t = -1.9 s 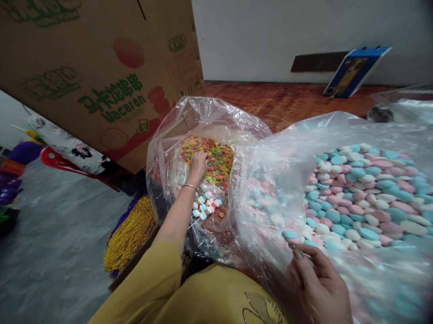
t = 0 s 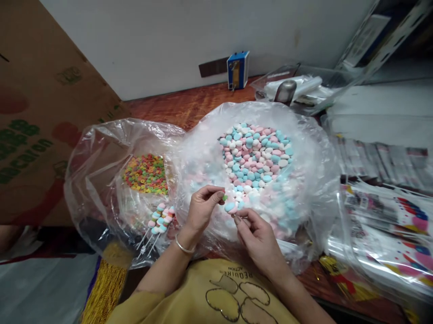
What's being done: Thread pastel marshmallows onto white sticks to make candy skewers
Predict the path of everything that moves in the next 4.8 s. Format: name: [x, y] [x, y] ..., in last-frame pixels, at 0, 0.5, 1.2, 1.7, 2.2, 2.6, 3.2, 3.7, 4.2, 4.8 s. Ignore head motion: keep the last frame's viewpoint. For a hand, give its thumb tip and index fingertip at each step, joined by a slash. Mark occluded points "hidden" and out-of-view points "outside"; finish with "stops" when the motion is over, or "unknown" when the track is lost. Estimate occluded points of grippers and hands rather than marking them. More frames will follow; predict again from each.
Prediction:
candy skewer with blue marshmallow: [230, 208] [241, 204] [263, 199] [262, 198] [263, 199] [261, 199] [270, 197] [261, 200] stops
green gummy ring: [225, 197] [239, 195] [261, 190] [261, 190] [261, 190] [260, 191] [268, 188] [259, 193] stops
pink and blue marshmallow: hidden hidden hidden hidden hidden hidden [245, 179] [252, 181] [250, 180] [254, 183]
left hand: [224, 192]/[223, 190] [236, 194]/[240, 191] [230, 158]/[234, 159] [242, 165]/[242, 164] [241, 169]/[243, 168] [235, 169]/[239, 168] [247, 181]/[247, 181] [258, 185]/[252, 178] [253, 182]/[248, 175] [257, 185]/[254, 179]
right hand: [234, 216]/[231, 221] [246, 217]/[239, 224] [267, 207]/[256, 211] [266, 207]/[255, 212] [266, 207]/[256, 213] [265, 208]/[254, 213] [272, 206]/[262, 212] [264, 209]/[258, 217] [263, 211]/[256, 218] [263, 206]/[250, 212]

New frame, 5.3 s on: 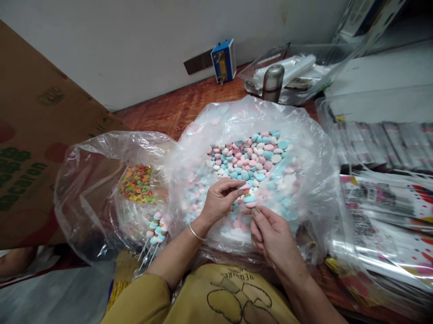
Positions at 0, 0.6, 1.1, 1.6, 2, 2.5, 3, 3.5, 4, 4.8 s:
candy skewer with blue marshmallow: [250, 201] [236, 201] [217, 219] [201, 211] [206, 205] [199, 211] [208, 225] [217, 221] [216, 222] [230, 217]
green gummy ring: [248, 194] hidden hidden [198, 205] [204, 200] [196, 205] [205, 218] [213, 215] [213, 216] hidden
pink and blue marshmallow: [246, 187] [233, 187] [211, 194] [195, 199] [200, 194] [192, 199] [201, 212] [209, 208] [209, 209] [228, 203]
orange gummy ring: hidden hidden hidden hidden hidden [144, 184] [189, 204] [199, 202] [200, 204] hidden
left hand: [246, 190]/[245, 184] [228, 179]/[237, 179] [190, 201]/[208, 203] [135, 186]/[140, 180] [147, 182]/[150, 178] [146, 187]/[144, 185] [186, 209]/[189, 201] [192, 204]/[196, 199] [196, 205]/[197, 201] [222, 195]/[230, 200]
right hand: [251, 208]/[243, 212] [240, 213]/[237, 215] [222, 233]/[231, 226] [201, 230]/[211, 228] [207, 223]/[214, 222] [203, 229]/[206, 232] [215, 243]/[219, 253] [222, 240]/[221, 243] [223, 241]/[224, 248] [237, 231]/[235, 239]

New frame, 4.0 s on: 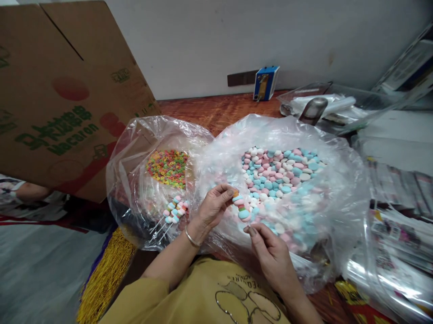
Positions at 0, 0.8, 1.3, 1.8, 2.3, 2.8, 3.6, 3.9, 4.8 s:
candy skewer with blue marshmallow: [244, 213] [270, 209] [291, 205] [309, 201] [311, 202] [312, 203] [292, 207] [287, 210] [285, 212]
green gummy ring: [242, 207] hidden hidden [292, 200] [290, 201] [290, 201] [277, 207] [273, 210] [273, 212]
pink and blue marshmallow: [239, 201] [259, 199] [276, 197] [291, 195] [289, 195] [289, 195] [275, 200] [270, 204] [270, 206]
orange gummy ring: [235, 193] hidden hidden [289, 188] [287, 188] [286, 188] [272, 192] [266, 196] [267, 198]
pink and white marshmallow: hidden hidden hidden hidden hidden [267, 181] [265, 186] [265, 186] [268, 191]
left hand: [234, 191]/[231, 191] [259, 189]/[261, 197] [262, 159]/[264, 160] [266, 169]/[267, 169] [257, 176]/[253, 173] [273, 185]/[267, 177] [272, 191]/[264, 184] [271, 192]/[266, 182] [268, 194]/[274, 187]
right hand: [249, 229]/[246, 238] [263, 225]/[257, 233] unknown

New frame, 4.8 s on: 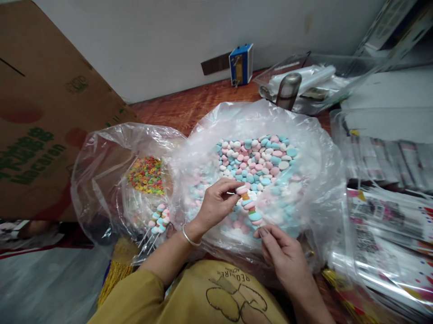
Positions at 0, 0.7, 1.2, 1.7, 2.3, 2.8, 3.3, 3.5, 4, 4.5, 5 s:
candy skewer with blue marshmallow: [254, 215] [248, 207] [249, 211] [246, 212] [233, 215] [142, 212] [160, 223] stops
white skewer stick: hidden hidden hidden hidden hidden hidden hidden [262, 242] [248, 239] [261, 224] [274, 222]
left hand: [242, 194]/[247, 185] [240, 179]/[236, 182] [250, 183]/[246, 184] [245, 190]/[243, 191] [213, 191]/[225, 195] [152, 198]/[153, 196] [176, 211]/[178, 207] [235, 246]/[235, 251] [237, 239]/[240, 237] [230, 206]/[234, 200] [237, 187]/[235, 187]
right hand: [259, 229]/[256, 240] [256, 224]/[248, 235] [254, 227]/[245, 231] [248, 223]/[241, 227] [233, 239]/[232, 239] [184, 251]/[184, 248] [263, 244]/[259, 241] [260, 243]/[258, 244] [258, 250]/[251, 246] [270, 241]/[267, 234] [279, 237]/[276, 229]

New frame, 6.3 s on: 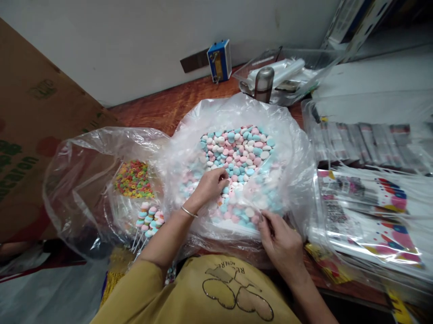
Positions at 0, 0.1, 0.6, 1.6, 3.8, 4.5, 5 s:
white skewer stick: [256, 208] [256, 208] [257, 205] [238, 201] [222, 208] [220, 213] [199, 217]
white and pink marshmallow: hidden hidden [229, 180] [231, 188] [219, 204] [218, 208] [195, 212]
yellow gummy ring: hidden hidden hidden hidden hidden [138, 171] [184, 198]
left hand: [226, 181]/[228, 181] [225, 184]/[227, 184] [228, 185]/[230, 180] [236, 194]/[234, 184] unknown
right hand: [261, 218]/[258, 213] [261, 217]/[258, 213] [260, 217]/[257, 208] [242, 215]/[236, 205] [218, 215]/[225, 213] [217, 218]/[223, 218] [198, 220]/[200, 226]

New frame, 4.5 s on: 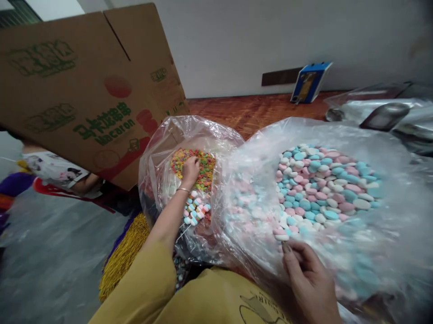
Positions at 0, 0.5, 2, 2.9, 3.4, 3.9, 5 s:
white skewer stick: [284, 242] [270, 236] [294, 240] [341, 251] [337, 253] [340, 257] [319, 254]
white and pink marshmallow: [281, 235] [267, 228] [292, 234] [340, 241] [337, 242] [339, 247] [317, 245]
yellow gummy ring: [198, 159] [258, 208] hidden [340, 231] [335, 232] [338, 236] [314, 234]
left hand: [199, 163]/[201, 162] [260, 209]/[256, 205] [300, 218]/[298, 224] [294, 187]/[305, 194] [285, 194]/[289, 196] [280, 210]/[281, 213] [294, 214]/[288, 206]
right hand: [283, 247]/[282, 249] [272, 240]/[267, 246] [290, 244]/[283, 240] [342, 253]/[330, 257] [340, 256]/[328, 260] [339, 259]/[329, 262] [322, 258]/[311, 261]

